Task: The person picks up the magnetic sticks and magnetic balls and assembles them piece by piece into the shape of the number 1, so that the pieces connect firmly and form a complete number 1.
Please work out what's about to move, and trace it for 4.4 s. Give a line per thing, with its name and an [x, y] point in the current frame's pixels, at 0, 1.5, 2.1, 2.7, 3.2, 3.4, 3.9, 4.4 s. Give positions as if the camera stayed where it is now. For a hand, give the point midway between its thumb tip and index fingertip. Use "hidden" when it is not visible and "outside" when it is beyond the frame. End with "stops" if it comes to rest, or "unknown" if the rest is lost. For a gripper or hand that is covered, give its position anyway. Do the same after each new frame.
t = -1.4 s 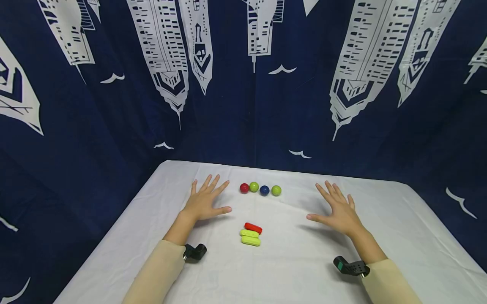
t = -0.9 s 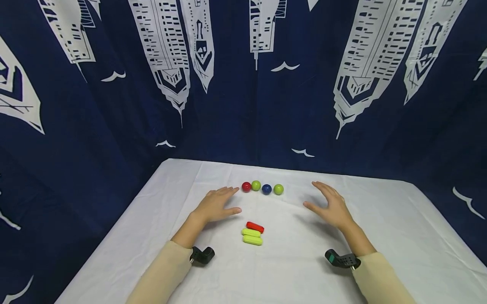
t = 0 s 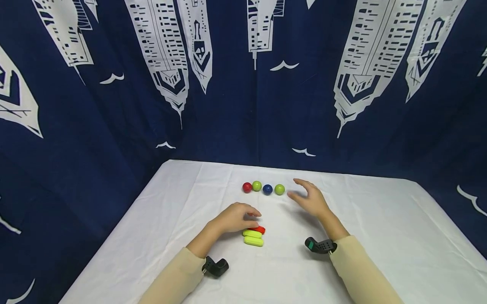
green magnetic ball: [279, 190] [279, 189] [281, 189] [289, 191] [295, 192] stops
red magnetic stick: [258, 229] [258, 224] [259, 223] [269, 219] [280, 211] [282, 211] [284, 212] [290, 210]
left hand: [264, 221] [265, 225] [266, 224] [276, 220] [286, 212] [288, 211] [291, 211] [297, 209]
right hand: [297, 186] [284, 187] [287, 188] [295, 189] [300, 190] stops

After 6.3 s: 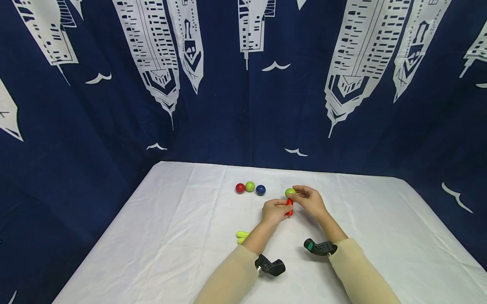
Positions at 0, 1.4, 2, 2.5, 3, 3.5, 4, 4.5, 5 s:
blue magnetic ball: [260, 190] [260, 190] [260, 190] [260, 190] [260, 190] [262, 189] [262, 188] [269, 190] [273, 199]
left hand: [297, 205] [297, 206] [294, 208] [276, 191] [272, 177] [269, 187] [269, 188] [277, 190] [281, 198]
right hand: [296, 191] [295, 206] stops

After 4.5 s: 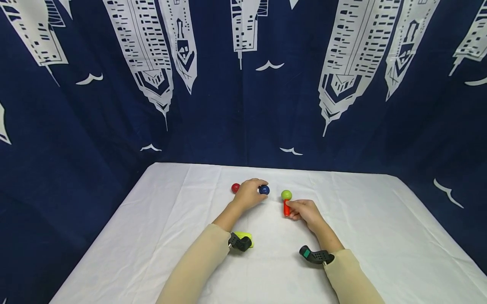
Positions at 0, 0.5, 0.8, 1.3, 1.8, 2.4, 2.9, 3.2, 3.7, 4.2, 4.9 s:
blue magnetic ball: [264, 190] [269, 198] [271, 202] [277, 213] [282, 216] stops
left hand: [272, 190] [277, 198] [280, 203] [285, 215] [290, 218] stops
right hand: [292, 206] [292, 204] [292, 204] [292, 204] [292, 203] [292, 202] [292, 203] [291, 203] [292, 205] [292, 210] [290, 215]

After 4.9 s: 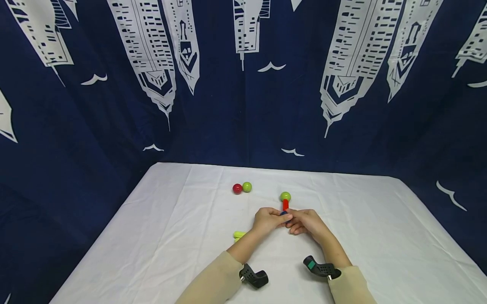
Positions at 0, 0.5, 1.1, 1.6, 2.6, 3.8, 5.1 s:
yellow-green magnetic stick: [240, 235] [240, 235] [240, 235] [240, 235] [244, 229] [266, 225] [285, 231]
left hand: [293, 217] [291, 219] [272, 214] [254, 226] [251, 230] [274, 222] [291, 228]

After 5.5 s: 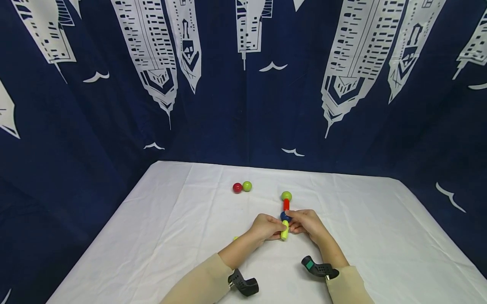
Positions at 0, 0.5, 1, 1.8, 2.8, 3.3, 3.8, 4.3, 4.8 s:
green magnetic ball: [286, 196] [286, 196] [286, 196] [284, 195] [283, 188] [282, 187] stops
red magnetic stick: [286, 204] [286, 204] [286, 205] [284, 202] [284, 196] [284, 194] stops
blue magnetic ball: [285, 216] [285, 216] [285, 216] [284, 214] [286, 206] [285, 204] stops
yellow-green magnetic stick: [285, 231] [285, 231] [285, 230] [284, 229] [286, 220] [287, 218] [286, 217] stops
left hand: [291, 227] [291, 227] [291, 227] [290, 224] [291, 216] [292, 215] [290, 214] [282, 209] [254, 184]

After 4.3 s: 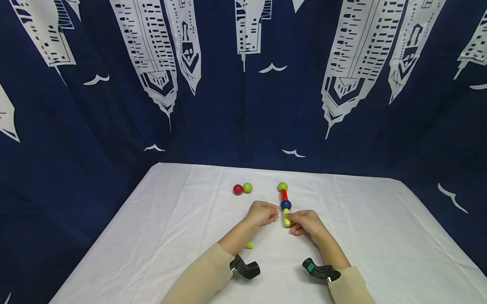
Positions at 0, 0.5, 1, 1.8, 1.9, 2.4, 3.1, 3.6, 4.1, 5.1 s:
green magnetic ball: [248, 187] [248, 187] [248, 187] [248, 186] [248, 186] [248, 183] [260, 190] [264, 201] [269, 214] [279, 224]
left hand: [282, 210] [254, 185] [251, 183] [255, 186] [255, 186] [256, 183] [268, 189] [273, 202] [277, 215] [287, 226]

